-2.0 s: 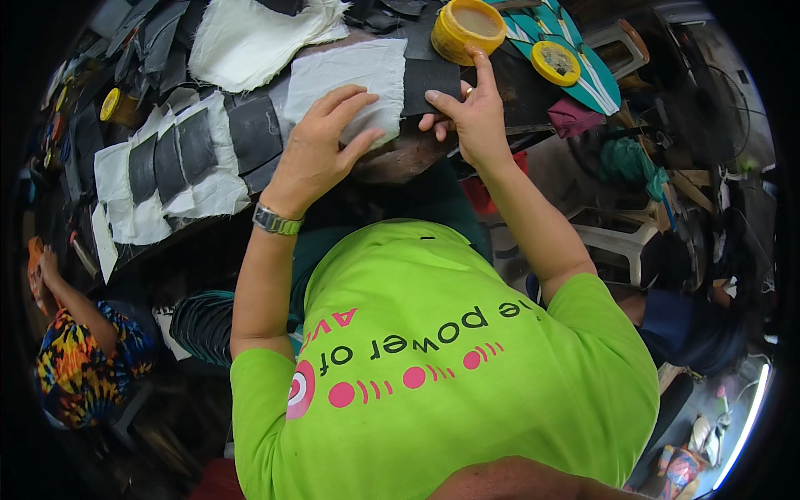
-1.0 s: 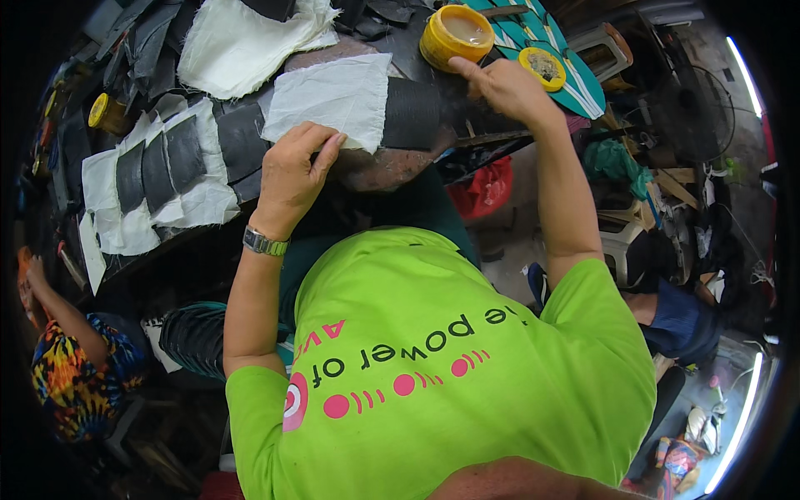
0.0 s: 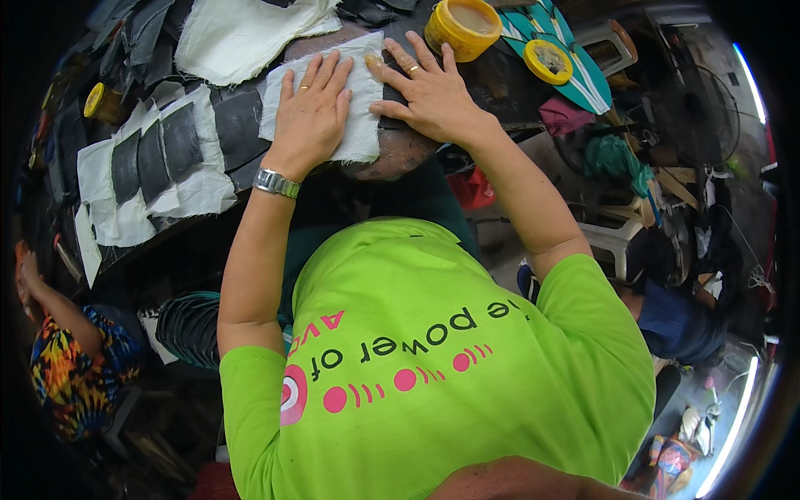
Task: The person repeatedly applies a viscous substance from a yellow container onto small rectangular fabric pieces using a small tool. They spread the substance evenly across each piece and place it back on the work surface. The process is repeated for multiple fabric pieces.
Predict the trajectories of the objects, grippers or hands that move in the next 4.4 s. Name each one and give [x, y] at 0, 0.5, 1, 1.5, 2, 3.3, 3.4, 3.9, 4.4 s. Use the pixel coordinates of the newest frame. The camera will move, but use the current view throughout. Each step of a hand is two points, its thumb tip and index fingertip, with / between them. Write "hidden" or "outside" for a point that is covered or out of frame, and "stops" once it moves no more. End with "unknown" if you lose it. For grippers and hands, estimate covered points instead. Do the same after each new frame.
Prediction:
white fabric piece: [324, 100] [323, 103] [315, 108] stops
left hand: [346, 94]/[347, 59] [342, 96]/[339, 62] [343, 103]/[341, 69] [351, 96]/[346, 64] [346, 95]/[342, 62] [355, 110]/[341, 62] [352, 111]/[341, 62] stops
right hand: [374, 108]/[369, 62] [402, 135]/[376, 124] [478, 9]/[488, 7] [375, 112]/[373, 63] [389, 137]/[364, 102] [408, 128]/[384, 96] [407, 136]/[382, 106] [412, 173]/[383, 149] [409, 119]/[402, 82]

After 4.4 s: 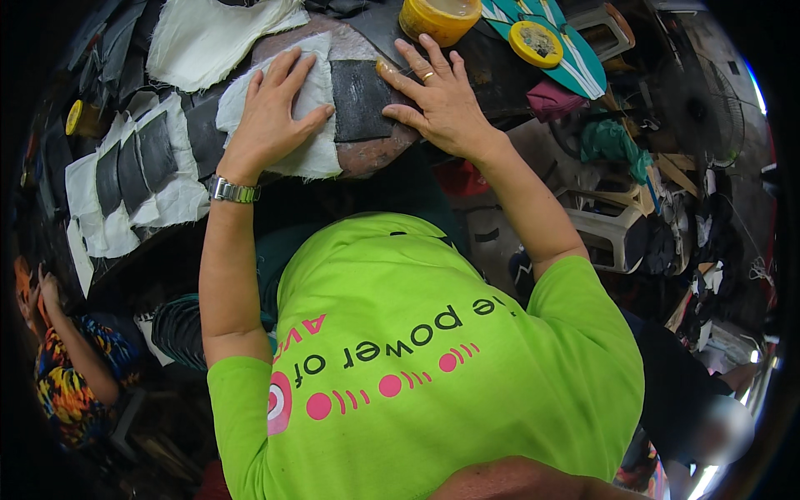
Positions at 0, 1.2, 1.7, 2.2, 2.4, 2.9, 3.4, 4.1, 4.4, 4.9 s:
white fabric piece: [282, 107] [281, 110] [280, 109] [281, 108] [283, 107] [282, 107] [284, 111] [288, 110] [284, 95] [296, 92]
left hand: [322, 107]/[314, 53] [327, 108]/[312, 53] [329, 107]/[314, 52] [331, 108]/[311, 48] [336, 106]/[309, 43] [305, 87]/[300, 56] [311, 92]/[304, 55] [306, 78]/[302, 48] [316, 62]/[308, 24] [313, 43]/[313, 30]
right hand: [386, 111]/[378, 72] [346, 106]/[354, 57] [345, 101]/[337, 69] [415, 72]/[425, 50] [491, 6]/[480, 2] [448, 16]/[468, 28] [319, 81]/[316, 36] [364, 180]/[340, 156] [451, 1]/outside [368, 108]/[361, 93]

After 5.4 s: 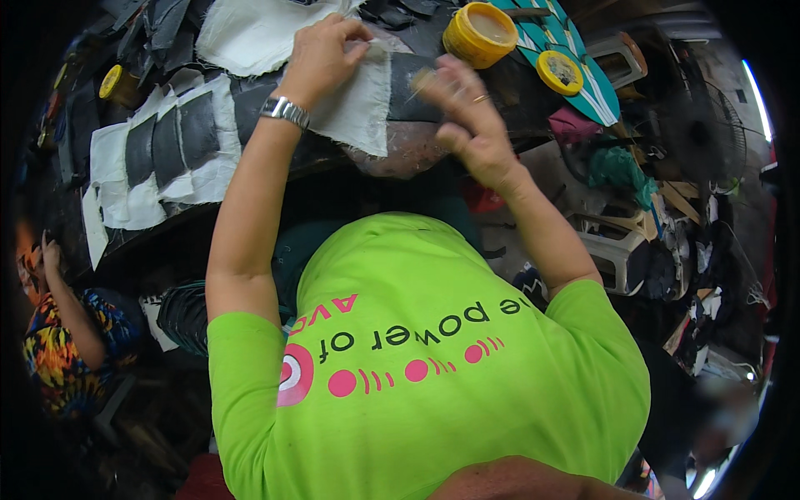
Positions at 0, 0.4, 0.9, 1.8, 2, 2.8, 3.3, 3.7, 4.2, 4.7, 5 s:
white fabric piece: [348, 94] [311, 141] [209, 226] [189, 144] stops
black rectangular piece: [412, 87] [388, 125] [256, 183] [253, 117] stops
white fabric piece: [260, 31] [260, 31] [260, 31] [260, 31] [260, 31] [260, 31] [316, 31] [301, 19] [342, 105] [346, 106] [341, 114]
black rectangular piece: hidden hidden hidden hidden hidden outside outside outside [412, 38] [431, 64] [420, 100]
white fabric piece: hidden hidden hidden hidden hidden hidden [215, 21] [239, 19] [268, 19] [274, 13] [283, 23]
left hand: [366, 45]/[366, 35] [297, 135]/[295, 120] [183, 201]/[175, 177] [195, 62]/[199, 57] [225, 49]/[226, 43] [291, 67]/[293, 59] [300, 7]/outside outside [361, 58]/[375, 11] outside outside
right hand: [431, 139]/[434, 88] [403, 129]/[399, 30] [284, 176]/[249, 95] [309, 48]/outside outside outside outside outside [427, 77]/[437, 1] [445, 60]/[481, 12] [435, 98]/[464, 48]

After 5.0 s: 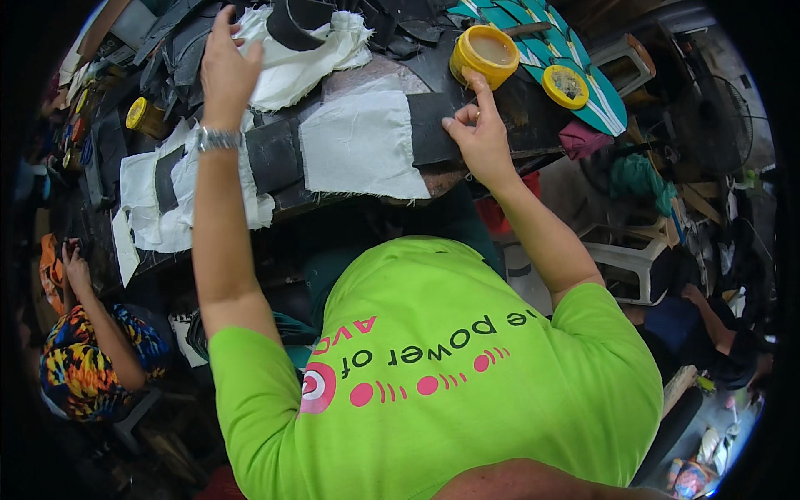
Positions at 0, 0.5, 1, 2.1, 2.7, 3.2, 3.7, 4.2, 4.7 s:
white fabric piece: [298, 60] [278, 58] stops
left hand: [263, 38]/[244, 9] [417, 146]/[404, 94] [403, 130]/[396, 91] [387, 115]/[389, 85] [386, 89]/[377, 78] [379, 77]/[374, 68] [386, 91]/[389, 74] [387, 90]/[393, 77] [393, 91]/[393, 76]
right hand: [446, 125]/[469, 73] [495, 54]/[499, 44] [474, 82]/[481, 94] [420, 222]/[401, 198] [506, 35]/[519, 44] [410, 186]/[392, 161] [449, 123]/[431, 101] [432, 154]/[411, 126] [502, 89]/[481, 89]

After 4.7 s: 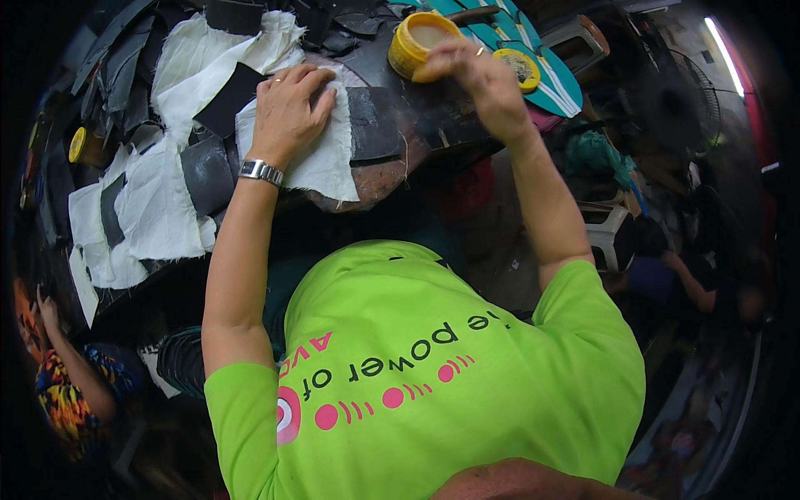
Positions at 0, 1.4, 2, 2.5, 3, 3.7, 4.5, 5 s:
black rectangular piece: [374, 122] [374, 122] [374, 122] [374, 122] [374, 122] [368, 118] [374, 117] [400, 116]
left hand: [329, 91]/[329, 75] [337, 100]/[327, 73] [338, 98]/[327, 71] [336, 94]/[327, 70] [337, 98]/[328, 70] [327, 85]/[332, 62] [329, 76]/[342, 57] [328, 76]/[346, 52]
right hand: [445, 79]/[422, 80] [397, 181]/[373, 146] [374, 170]/[349, 129] [426, 99]/[409, 77] [397, 129]/[385, 101] [396, 92]/[400, 43] [396, 88]/[409, 33] [429, 91]/[427, 34]

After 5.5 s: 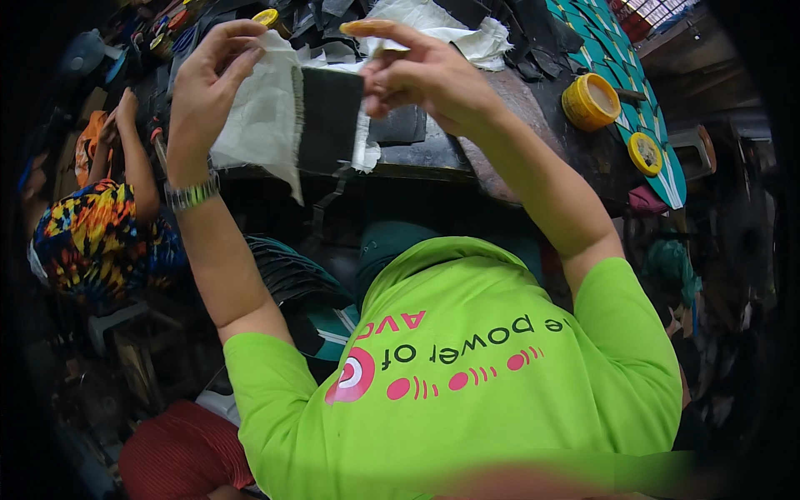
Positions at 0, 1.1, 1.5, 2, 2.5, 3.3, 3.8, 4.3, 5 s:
white fabric piece: [260, 115] [286, 115] [279, 110] stops
black rectangular piece: [331, 120] [344, 104] stops
white fabric piece: [438, 27] [438, 27] [438, 27] [493, 127] [465, 132] [461, 139] [461, 135] hidden hidden
black rectangular piece: [431, 69] [431, 69] [433, 75] [533, 137] stops
left hand: [264, 51]/[268, 30] [299, 64]/[301, 50] [357, 53]/[359, 36] [485, 133]/[490, 117] [513, 176]/[511, 119] stops
right hand: [382, 81]/[354, 36] [454, 75]/[458, 27] [468, 68]/[477, 27] [561, 156]/[558, 122] [550, 148]/[578, 108] [533, 141]/[548, 103] [532, 136]/[546, 102] [528, 135]/[545, 100] [526, 137]/[542, 101]

